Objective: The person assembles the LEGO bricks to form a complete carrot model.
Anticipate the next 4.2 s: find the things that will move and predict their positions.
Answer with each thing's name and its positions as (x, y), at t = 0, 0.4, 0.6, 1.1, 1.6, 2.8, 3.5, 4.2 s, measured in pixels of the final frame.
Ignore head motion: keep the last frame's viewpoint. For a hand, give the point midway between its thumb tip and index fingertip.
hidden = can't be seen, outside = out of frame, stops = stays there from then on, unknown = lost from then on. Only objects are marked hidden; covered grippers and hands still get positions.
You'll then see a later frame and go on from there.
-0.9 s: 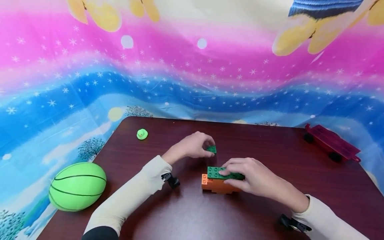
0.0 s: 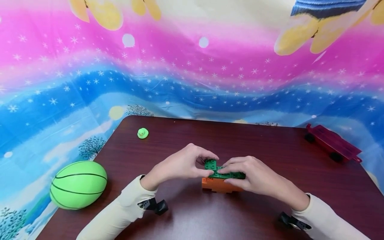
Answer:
small green LEGO brick: (211, 164) (206, 168) (207, 168) (207, 168) (207, 169) (208, 159) (208, 129) (210, 129)
orange and green LEGO carrot model: (221, 182) (221, 182) (221, 182) (222, 182) (222, 182) (224, 174) (225, 153) (226, 151)
left hand: (212, 168) (208, 173) (209, 173) (210, 174) (210, 174) (210, 177) (208, 149) (210, 152)
right hand: (219, 178) (218, 178) (219, 178) (218, 178) (218, 177) (230, 174) (236, 156) (237, 154)

